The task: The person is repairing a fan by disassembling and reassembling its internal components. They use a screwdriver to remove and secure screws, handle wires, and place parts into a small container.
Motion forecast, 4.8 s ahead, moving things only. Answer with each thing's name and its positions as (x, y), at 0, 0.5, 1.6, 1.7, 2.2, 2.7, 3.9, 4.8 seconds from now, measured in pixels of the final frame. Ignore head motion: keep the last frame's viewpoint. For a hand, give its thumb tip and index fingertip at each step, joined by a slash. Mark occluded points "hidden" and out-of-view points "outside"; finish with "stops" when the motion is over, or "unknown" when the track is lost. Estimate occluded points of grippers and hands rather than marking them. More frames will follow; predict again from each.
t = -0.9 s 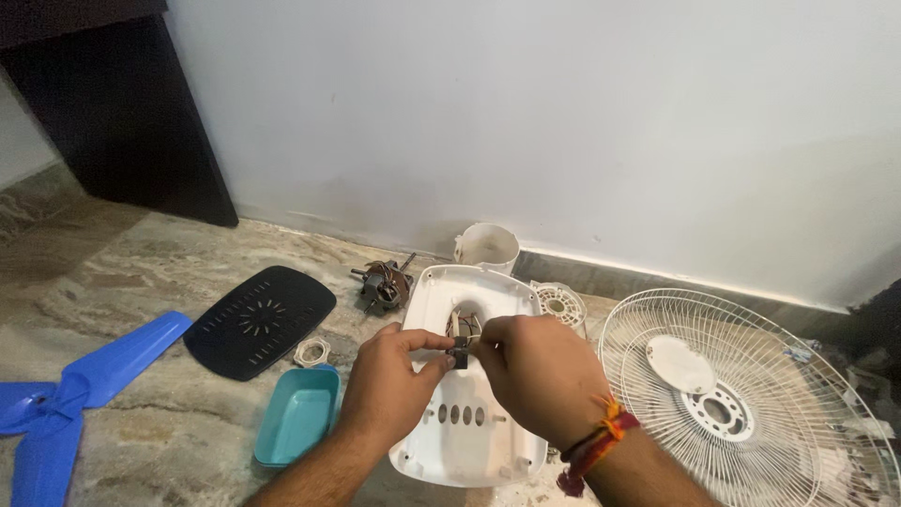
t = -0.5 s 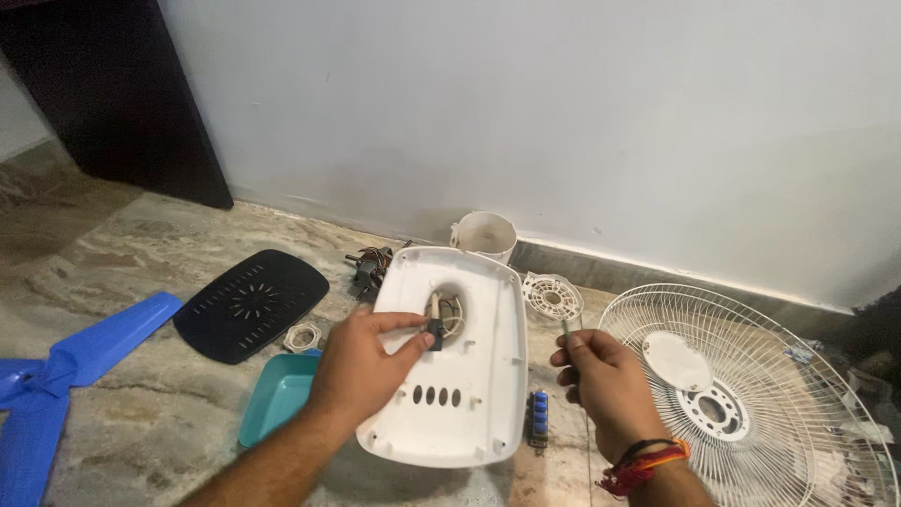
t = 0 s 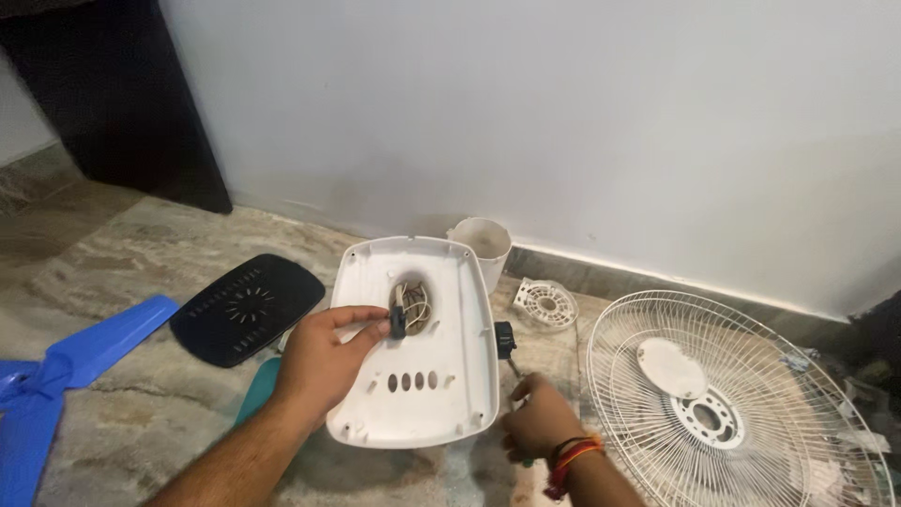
white plastic fan base housing: (414, 345) (407, 341) (418, 332) (422, 330) (428, 329) (431, 324) (437, 331) (424, 323)
black switch assembly with blue buttons: (530, 423) (530, 423) (481, 349) (463, 360) (431, 353) (426, 346) (430, 365) (425, 357)
left hand: (390, 328)/(392, 316) (381, 328)/(382, 316) (376, 351)/(386, 291) (373, 347)/(370, 277) (368, 318)/(365, 304) (393, 337)/(383, 308) (381, 325)/(389, 309) (398, 347)/(388, 323)
right hand: (506, 419)/(514, 400) (540, 369)/(544, 356) (461, 359)/(485, 339) (447, 371)/(459, 341) (423, 366)/(435, 358) (425, 364)/(444, 327) (431, 386)/(436, 344) (465, 354)/(462, 340)

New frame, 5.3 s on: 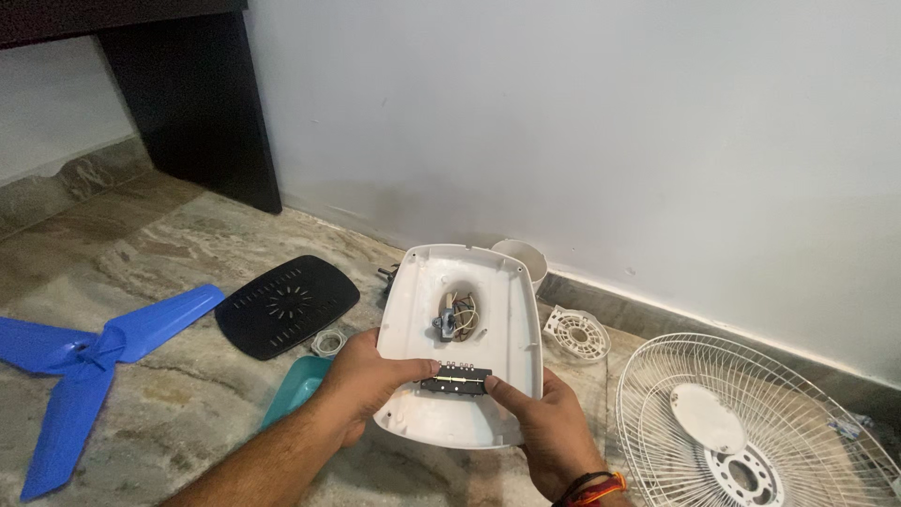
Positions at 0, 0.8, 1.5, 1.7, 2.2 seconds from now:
left hand: (432, 369)/(422, 346) (445, 384)/(422, 340) (429, 363)/(401, 302) (422, 355)/(382, 296) (422, 366)/(393, 312)
right hand: (493, 378)/(501, 376) (492, 378)/(505, 368) (495, 372)/(496, 364) (522, 355)/(504, 364) (521, 362)/(510, 364)

